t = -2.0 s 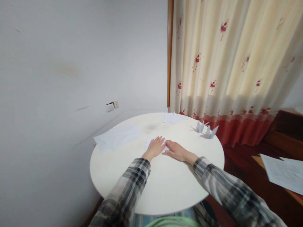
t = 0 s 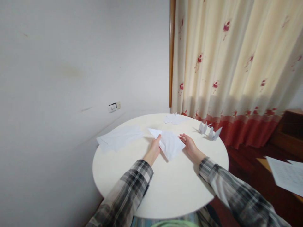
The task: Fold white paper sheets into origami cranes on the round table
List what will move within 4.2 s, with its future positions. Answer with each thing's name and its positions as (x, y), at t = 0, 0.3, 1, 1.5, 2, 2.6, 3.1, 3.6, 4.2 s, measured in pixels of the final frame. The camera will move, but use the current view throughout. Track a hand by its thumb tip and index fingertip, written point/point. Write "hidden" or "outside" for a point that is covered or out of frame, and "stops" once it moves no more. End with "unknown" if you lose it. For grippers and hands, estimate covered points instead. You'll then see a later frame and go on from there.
white origami paper being folded: (169, 144) (169, 151) (177, 159) (171, 151) (175, 144) (173, 145) stops
left hand: (161, 135)/(164, 134) (166, 139)/(165, 137) (172, 147)/(175, 141) (163, 144)/(167, 140) (171, 148)/(172, 142) (167, 145)/(169, 138) (168, 144)/(170, 142) (171, 147)/(170, 141) (171, 146)/(170, 141)
right hand: (183, 134)/(179, 136) (174, 140)/(174, 138) (173, 147)/(171, 144) (177, 147)/(176, 139) (178, 143)/(182, 133) (180, 145)/(177, 144) (181, 147)/(175, 147) (177, 142)/(176, 146) (177, 143)/(175, 144)

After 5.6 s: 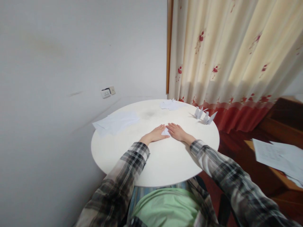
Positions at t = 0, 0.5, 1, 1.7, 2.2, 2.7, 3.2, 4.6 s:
white origami paper being folded: (166, 132) (167, 130) (166, 131) (165, 130) (164, 129) (167, 126) (168, 126) (167, 129)
left hand: (169, 137)/(166, 127) (167, 132)/(168, 129) (167, 134)/(168, 128) (162, 133)/(167, 126) (159, 130)/(165, 125) (163, 128)/(165, 121) (162, 129)/(167, 120) (164, 127)/(165, 124)

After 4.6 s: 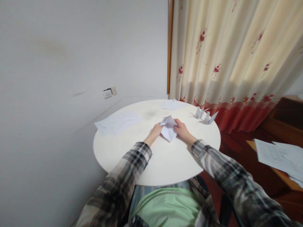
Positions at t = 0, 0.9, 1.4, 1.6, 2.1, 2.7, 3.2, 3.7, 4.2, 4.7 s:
left hand: (165, 126)/(167, 124) (162, 124)/(165, 122) (163, 120)/(166, 121) (165, 125)/(164, 118) (169, 130)/(164, 120) (170, 133)/(169, 124) (166, 125)/(164, 122) (170, 129)/(169, 126) (170, 129)/(169, 126) (166, 124)/(166, 125)
right hand: (176, 128)/(171, 122) (176, 122)/(175, 121) (174, 123)/(174, 121) (174, 125)/(174, 121) (176, 123)/(177, 119) (177, 124)/(177, 119) (172, 128)/(173, 121) (172, 125)/(174, 124) (177, 120)/(175, 121) (174, 122)/(173, 123)

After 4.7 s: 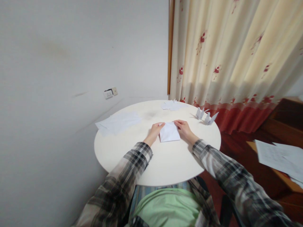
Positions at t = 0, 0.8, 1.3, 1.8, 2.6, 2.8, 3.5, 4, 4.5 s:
white origami paper being folded: (169, 132) (166, 130) (165, 132) (166, 131) (165, 132) (165, 130) (161, 127) stops
left hand: (166, 124)/(167, 125) (161, 126)/(161, 123) (163, 128)/(163, 122) (164, 138)/(165, 127) (161, 129)/(165, 127) (160, 127)/(163, 118) (166, 131)/(167, 131) (167, 131)/(168, 127) (169, 130)/(171, 127)
right hand: (174, 123)/(173, 123) (173, 127)/(173, 126) (168, 134)/(168, 122) (168, 134)/(167, 125) (169, 128)/(165, 127) (168, 126)/(167, 127) (168, 127)/(164, 125) (168, 126)/(163, 123) (171, 128)/(166, 122)

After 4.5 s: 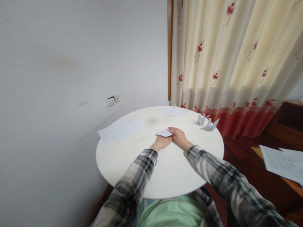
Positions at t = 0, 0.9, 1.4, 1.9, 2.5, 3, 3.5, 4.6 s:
left hand: (171, 136)/(173, 134) (174, 148)/(172, 140) (167, 136)/(170, 132) (165, 135)/(167, 132) (165, 135)/(165, 129) (165, 136)/(166, 129) (167, 137)/(167, 131) (168, 137)/(168, 129)
right hand: (173, 134)/(168, 129) (171, 135)/(169, 128) (175, 129)/(173, 126) (175, 131)/(173, 130) (175, 130)/(173, 128) (171, 128)/(172, 129) stops

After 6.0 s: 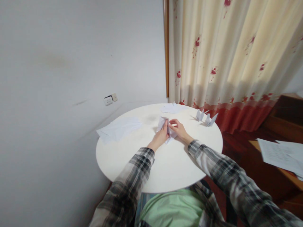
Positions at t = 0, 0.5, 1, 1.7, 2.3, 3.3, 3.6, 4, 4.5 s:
right hand: (169, 125)/(169, 122) (172, 127)/(173, 128) (174, 126)/(176, 128) (172, 128)/(173, 130) (173, 129)/(174, 130) (169, 128)/(170, 125) stops

